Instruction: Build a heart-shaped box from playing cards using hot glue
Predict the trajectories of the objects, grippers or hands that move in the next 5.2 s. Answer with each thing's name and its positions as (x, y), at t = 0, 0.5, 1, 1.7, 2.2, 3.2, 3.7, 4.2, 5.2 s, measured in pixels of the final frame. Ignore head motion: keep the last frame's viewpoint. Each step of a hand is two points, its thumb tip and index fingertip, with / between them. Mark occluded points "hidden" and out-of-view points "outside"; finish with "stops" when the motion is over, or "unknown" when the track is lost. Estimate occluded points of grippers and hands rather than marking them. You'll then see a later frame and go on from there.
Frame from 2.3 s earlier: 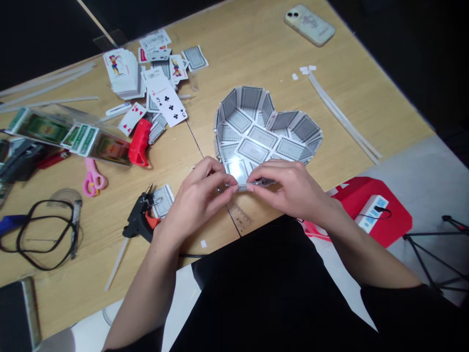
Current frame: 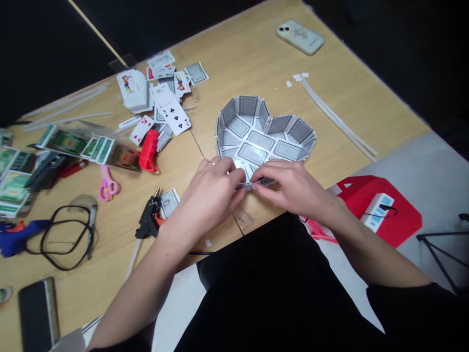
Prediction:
left hand: (243, 188)/(243, 184) (244, 185)/(242, 189) (248, 184)/(242, 188) (247, 184)/(244, 187) (248, 185)/(244, 188) (240, 186)/(239, 190) (240, 185)/(239, 191) (187, 171)/(188, 172) (160, 227)/(158, 240)
right hand: (255, 185)/(252, 186) (264, 180)/(265, 180) (265, 171)/(270, 179) (264, 181)/(255, 179) (251, 191)/(252, 187) (252, 189)/(251, 187) (251, 189)/(252, 187) (229, 199)/(240, 185) (278, 188)/(273, 185)

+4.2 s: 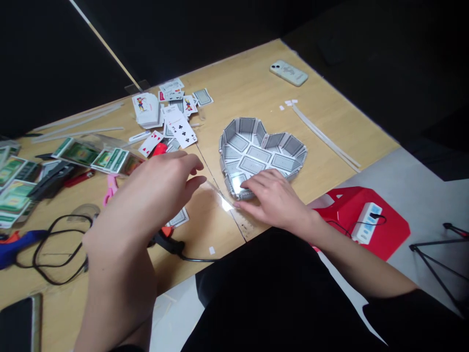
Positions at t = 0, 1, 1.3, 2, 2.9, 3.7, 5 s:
black hot glue gun: (163, 238) (151, 225) (157, 214) (224, 193) (278, 189) (280, 189) (267, 190)
heart-shaped playing card box: (260, 156) (266, 155) (272, 152) (277, 149) (283, 145) stops
cut playing card with red hearts and grey back: (179, 217) (174, 207) (165, 195) stops
left hand: (199, 178)/(199, 179) (166, 233)/(162, 247) (175, 232)/(161, 230) (237, 208)/(235, 208) (280, 199)/(270, 202) (283, 199)/(268, 205) (273, 198)/(262, 203)
right hand: (234, 204)/(243, 192) (278, 194)/(274, 192) (292, 191)/(288, 189) (300, 187)/(298, 191) (308, 185)/(304, 189) (302, 186)/(303, 183) (301, 187)/(304, 182)

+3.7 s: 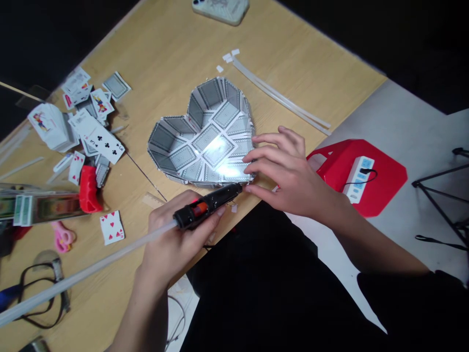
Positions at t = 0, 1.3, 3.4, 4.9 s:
black hot glue gun: (205, 206) (195, 208) (101, 262) (105, 256)
left hand: (221, 209)/(201, 224) (211, 211)/(200, 219) (113, 257)/(131, 280) (237, 184)/(235, 186)
right hand: (246, 184)/(246, 180) (244, 186)/(247, 179) (239, 188)/(240, 189) (246, 182)/(244, 189)

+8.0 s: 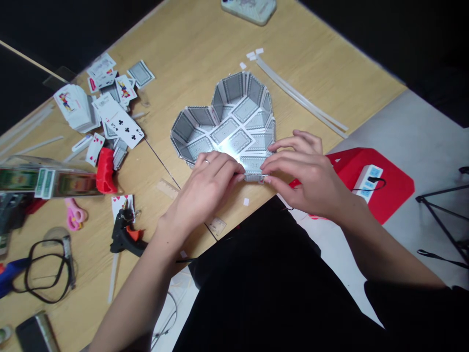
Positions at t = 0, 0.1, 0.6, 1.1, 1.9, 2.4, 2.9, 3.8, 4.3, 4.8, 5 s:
left hand: (243, 176)/(243, 176) (243, 176)/(243, 176) (244, 176)/(243, 176) (243, 176)/(243, 175) (244, 176)/(242, 175) (243, 175)/(243, 176) (244, 179)/(243, 174) (192, 168)/(192, 190) unknown

